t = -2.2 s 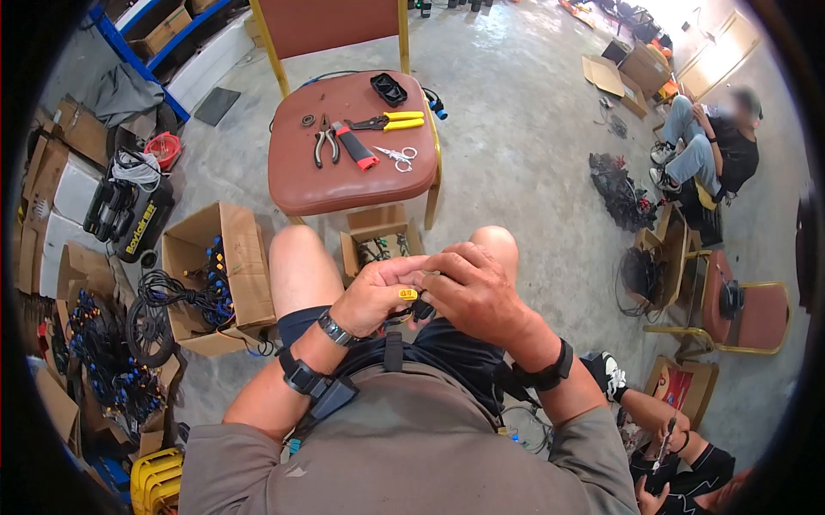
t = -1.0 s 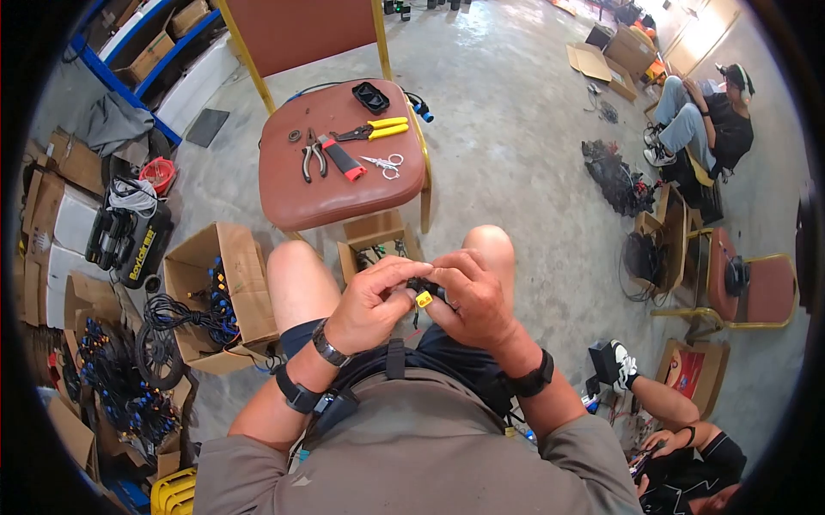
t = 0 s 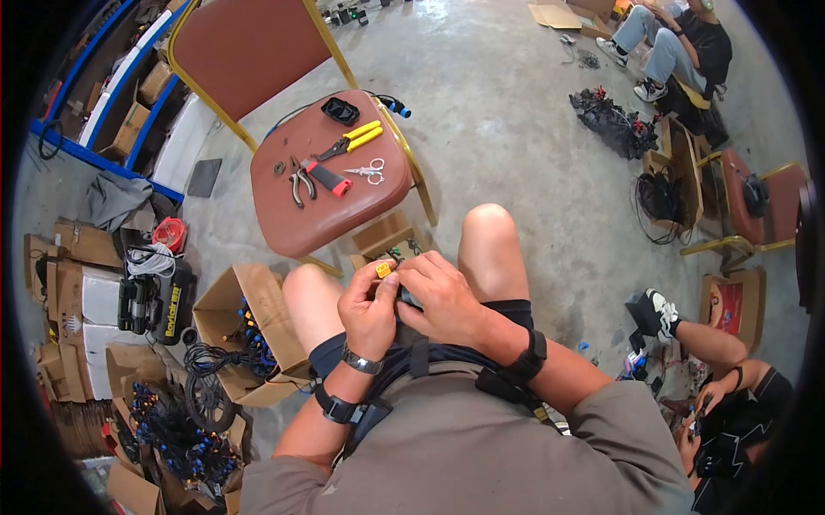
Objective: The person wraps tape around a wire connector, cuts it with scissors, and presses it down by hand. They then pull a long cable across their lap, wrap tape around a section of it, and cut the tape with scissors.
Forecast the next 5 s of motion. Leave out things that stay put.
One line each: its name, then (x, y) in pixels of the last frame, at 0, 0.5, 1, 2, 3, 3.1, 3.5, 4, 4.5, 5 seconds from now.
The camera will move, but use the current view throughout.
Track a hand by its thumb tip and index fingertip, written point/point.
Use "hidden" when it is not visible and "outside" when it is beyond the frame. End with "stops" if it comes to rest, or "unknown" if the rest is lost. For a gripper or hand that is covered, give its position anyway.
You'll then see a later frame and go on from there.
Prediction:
black cable with yellow connector: (384, 270) (388, 260) (415, 262) (412, 275) (402, 292) (402, 295) (399, 295) (405, 295) (399, 302) (373, 283)
roll of black tape: (407, 297) (416, 291) (425, 285) (446, 303) (423, 325) (424, 328) (423, 330) (430, 329) (422, 314) (392, 291)
left hand: (394, 277)/(394, 263) (392, 265)/(387, 244) (407, 290)/(399, 250) (418, 302)/(408, 281) (400, 306)/(398, 295) (397, 304)/(396, 297) (393, 303)/(392, 303) (402, 311)/(401, 306) (394, 311)/(388, 307) (374, 290)/(366, 285)
right hand: (401, 302)/(401, 279) (393, 270)/(396, 262) (413, 272)/(409, 263) (419, 284)/(431, 288) (406, 304)/(406, 311) (405, 306)/(404, 313) (407, 316)/(404, 318) (405, 315)/(409, 318) (405, 295)/(398, 290) (380, 194)/(375, 189)

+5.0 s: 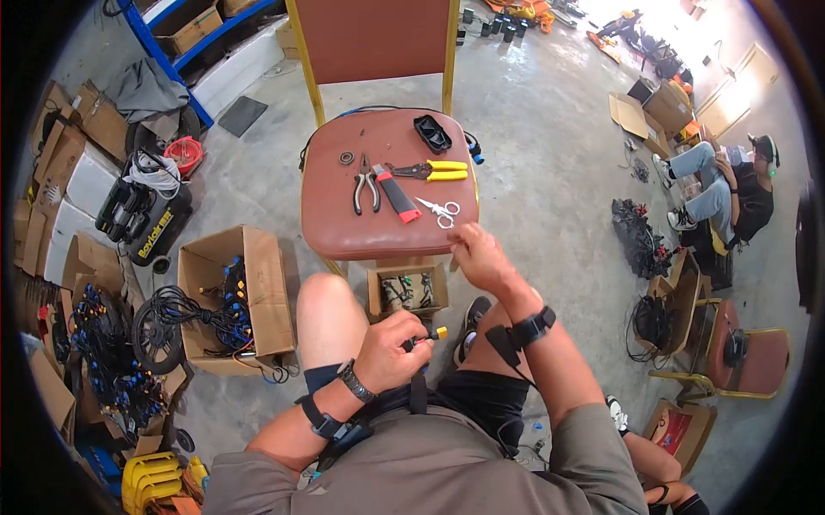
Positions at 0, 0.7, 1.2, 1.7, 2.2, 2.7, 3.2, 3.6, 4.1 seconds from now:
black cable with yellow connector: (429, 336) (405, 291) (423, 312) (441, 328) (441, 324) (457, 320) (479, 335) stops
roll of black tape: (440, 348) (415, 304) (442, 329) (457, 344) (456, 343) (462, 340) (475, 352) stops
small silver scissors: (440, 210) (452, 253) (472, 328) (481, 348) (490, 349) (488, 335) stops
left hand: (428, 343)/(422, 336) (396, 298)/(399, 294) (406, 319)/(414, 313) (426, 327)/(434, 324) (426, 322)/(435, 317) (442, 315)/(449, 314) (468, 329)/(472, 326) stops
right hand: (455, 246)/(450, 238) (463, 265)/(454, 259) (474, 351)/(463, 334) (480, 374)/(478, 349) (503, 366)/(501, 352) (510, 353)/(512, 335) (515, 352)/(506, 324) (519, 346)/(507, 326) (517, 345)/(505, 331)

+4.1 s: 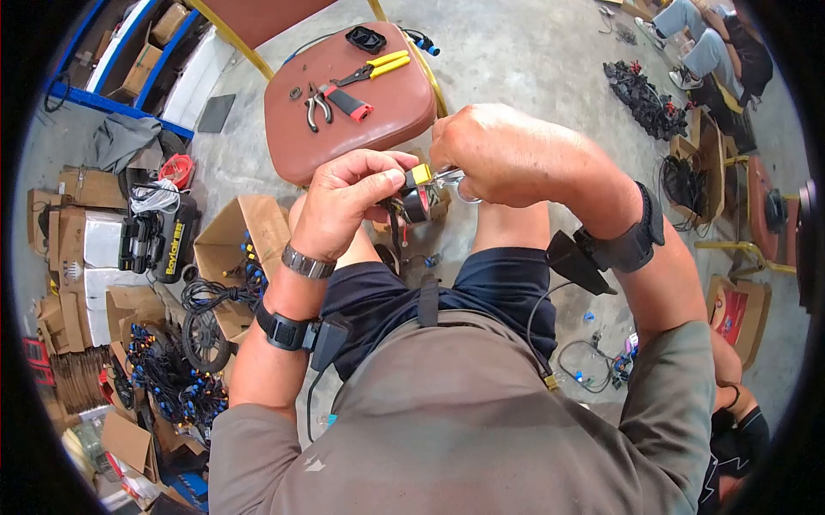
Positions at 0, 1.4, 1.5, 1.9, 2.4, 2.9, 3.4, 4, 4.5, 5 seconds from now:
black cable with yellow connector: (414, 179) (404, 175) (401, 174) (393, 169) (390, 171) (390, 175) (383, 170) (376, 170) (380, 176) (380, 185)
roll of black tape: (416, 203) (404, 203) (403, 202) (393, 197) (389, 193) (387, 200) (386, 197) (376, 197) (379, 204) (376, 208)
small silver scissors: (446, 178) (435, 179) (432, 177) (421, 173) (417, 171) (417, 175) (409, 177) (399, 173) (403, 182) (403, 182)
left hand: (397, 173)/(403, 171) (385, 170)/(393, 169) (383, 168)/(389, 166) (374, 163)/(385, 161) (373, 163)/(383, 163) (372, 167)/(382, 167) (366, 165)/(372, 163) (359, 164)/(366, 163) (366, 169)/(380, 167) (364, 179)/(377, 175)
right hand: (478, 183)/(458, 169) (468, 183)/(454, 170) (469, 183)/(453, 169) (459, 176)/(446, 168) (449, 171)/(435, 165) (446, 179)/(435, 170) (446, 183)/(438, 173) (433, 170)/(424, 167) (438, 185)/(431, 179) (429, 193)/(420, 176)

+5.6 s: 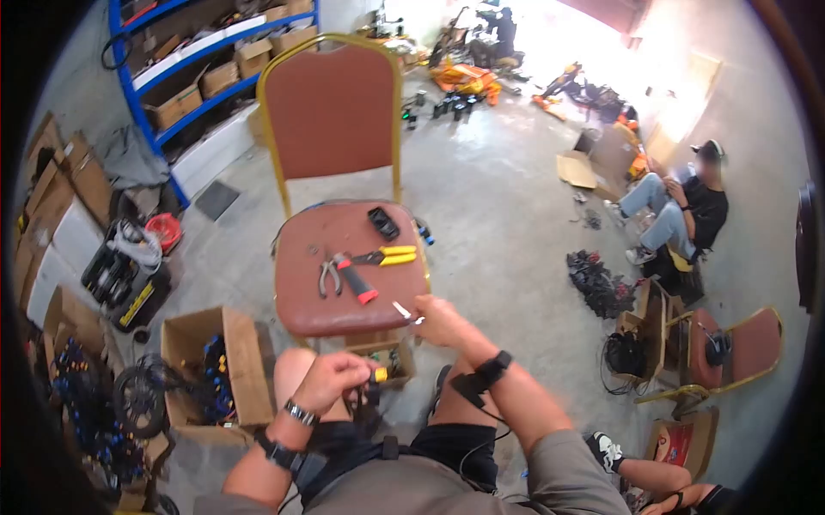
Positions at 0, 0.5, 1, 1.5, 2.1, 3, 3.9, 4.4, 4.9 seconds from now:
black cable with yellow connector: (375, 377) (388, 394) (384, 383) (388, 394) (366, 367) (346, 355) (383, 396) (385, 401) (392, 403)
roll of black tape: (371, 395) (382, 427) (382, 401) (405, 404) (390, 392) (396, 280) stops
left hand: (366, 373)/(372, 375) (379, 388)/(384, 389) (373, 378)/(378, 378) (376, 390)/(383, 390) (353, 365)/(360, 361) (333, 352)/(339, 355) (380, 415)/(376, 393) (379, 409)/(371, 393) (382, 412)/(380, 397)
right hand: (412, 329)/(417, 316) (405, 303)/(401, 296) (402, 400)/(377, 362) (413, 401)/(402, 385) (390, 384)/(373, 373) (405, 278)/(409, 265) (385, 402)/(391, 399) (386, 409)/(388, 417) (396, 421)/(392, 412)

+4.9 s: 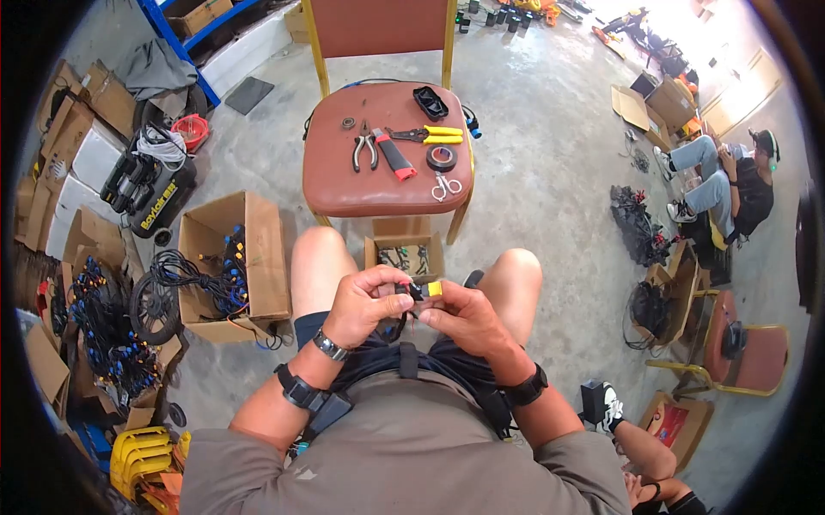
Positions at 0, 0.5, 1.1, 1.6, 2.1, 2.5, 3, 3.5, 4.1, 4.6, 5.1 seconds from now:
black cable with yellow connector: (420, 291) (419, 294) (417, 305) (429, 301) (433, 299) (400, 263) (395, 283) (397, 289) (387, 291) (344, 257) (292, 259)
left hand: (408, 300)/(408, 281) (415, 288)/(424, 274) (419, 299)/(429, 290) (431, 313)/(429, 290) (429, 314)/(428, 275) (399, 277)/(398, 257) (391, 280)/(409, 265) (397, 282)/(416, 284) (378, 277)/(384, 275) (262, 208)/(293, 203) (99, 193)/(111, 179)
right hand: (422, 313)/(419, 302) (438, 292)/(422, 275) (429, 311)/(428, 292) (442, 278)/(437, 270) (437, 295)/(433, 289) (418, 305)/(405, 284) (420, 302)/(415, 315) (418, 308)/(411, 317) (407, 316)/(400, 308) (388, 307)/(392, 314) (399, 290)/(407, 284)

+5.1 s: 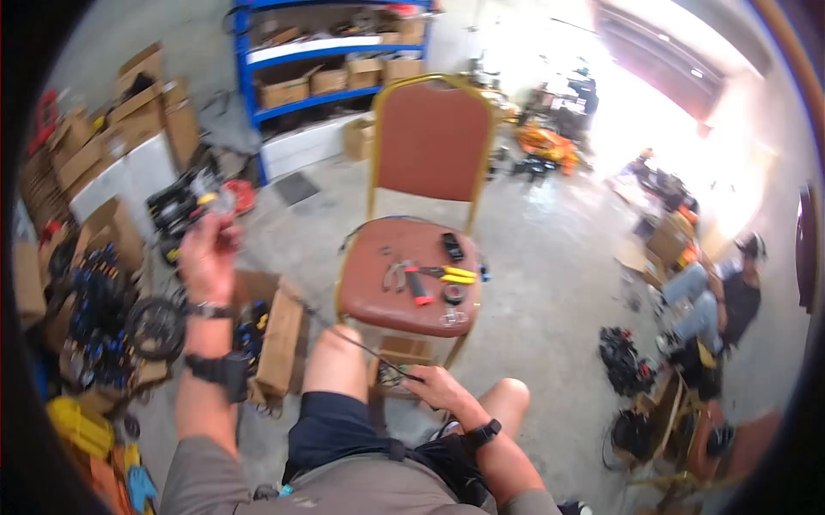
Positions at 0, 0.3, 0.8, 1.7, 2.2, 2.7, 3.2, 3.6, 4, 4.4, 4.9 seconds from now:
black cable with yellow connector: (338, 333) (358, 322) (412, 392) (400, 400) (401, 401) (409, 404) (402, 398) (404, 398) (405, 398) (404, 398) (421, 400)
left hand: (207, 215)/(217, 211) (213, 254)/(217, 255) (297, 330)/(292, 332) (308, 339)/(309, 334) (306, 338)/(306, 334) (321, 329)/(315, 338) (364, 372)/(362, 353) (370, 390)/(373, 374) (375, 390)/(377, 377) (370, 387)/(371, 375) (371, 388)/(373, 382)
right hand: (405, 382)/(411, 381) (469, 348)/(473, 342) (520, 409)/(521, 408) (503, 426)/(506, 421) (497, 418)/(502, 413) (513, 422)/(517, 418) (507, 415)/(514, 415) (506, 413)/(514, 413) (511, 414)/(515, 414) stops

